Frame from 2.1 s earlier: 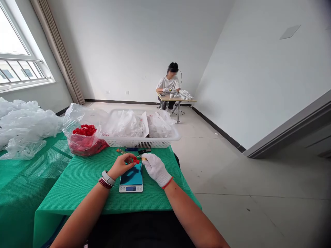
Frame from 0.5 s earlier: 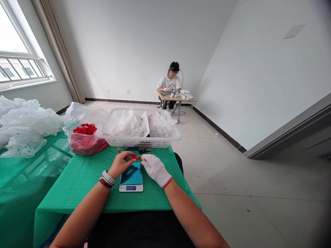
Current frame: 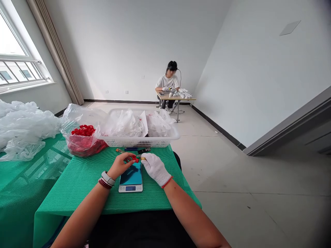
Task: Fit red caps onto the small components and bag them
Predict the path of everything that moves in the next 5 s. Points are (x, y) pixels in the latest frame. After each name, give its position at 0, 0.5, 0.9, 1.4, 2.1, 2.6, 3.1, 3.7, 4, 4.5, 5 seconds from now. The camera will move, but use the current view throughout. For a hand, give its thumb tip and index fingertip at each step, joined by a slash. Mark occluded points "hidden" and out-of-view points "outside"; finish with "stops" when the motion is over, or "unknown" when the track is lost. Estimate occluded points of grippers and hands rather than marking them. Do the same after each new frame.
yellow and black utility knife: (143, 158) (142, 160) (141, 161) (142, 160) (141, 160) (142, 160) (155, 151) (155, 154) (158, 158) stops
right hand: (143, 160)/(141, 157) (142, 161)/(140, 158) (141, 162)/(139, 159) (142, 162)/(140, 158) (142, 162)/(140, 158) (142, 162)/(140, 158) (154, 153)/(154, 148) (159, 151)/(158, 148) (162, 150)/(161, 148) (141, 162)/(136, 159) (140, 163)/(136, 160)

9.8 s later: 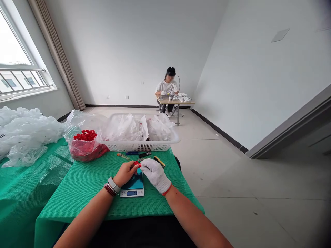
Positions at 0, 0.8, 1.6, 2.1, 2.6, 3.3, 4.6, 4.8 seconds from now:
left hand: (139, 164)/(136, 171) (139, 166)/(138, 164) (139, 163)/(136, 173) (139, 164)/(133, 173) (138, 164)/(132, 172) (140, 166)/(141, 160) (140, 166)/(142, 164) (140, 165)/(138, 172)
right hand: (141, 167)/(140, 167) (142, 167)/(140, 166) (140, 170)/(138, 169) (138, 173)/(138, 171) (138, 173)/(137, 172) (141, 166)/(139, 166) stops

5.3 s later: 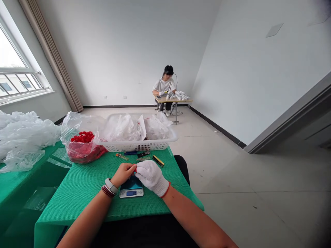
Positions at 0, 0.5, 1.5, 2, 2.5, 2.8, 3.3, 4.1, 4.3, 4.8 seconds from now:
left hand: (137, 164)/(132, 175) (138, 165)/(140, 161) (137, 164)/(137, 169) (137, 164)/(138, 165) (138, 165)/(137, 171) (138, 166)/(137, 169) (137, 167)/(138, 165) (137, 164)/(135, 173) (137, 163)/(134, 173) (139, 169)/(139, 165)
right hand: (135, 174)/(133, 172) (138, 168)/(138, 168) (139, 168)/(136, 168) (139, 166)/(136, 164) (139, 166)/(137, 168) (139, 167)/(137, 169) (139, 168)/(135, 166) (139, 168)/(137, 170) (139, 168)/(137, 170) (142, 162)/(140, 165)

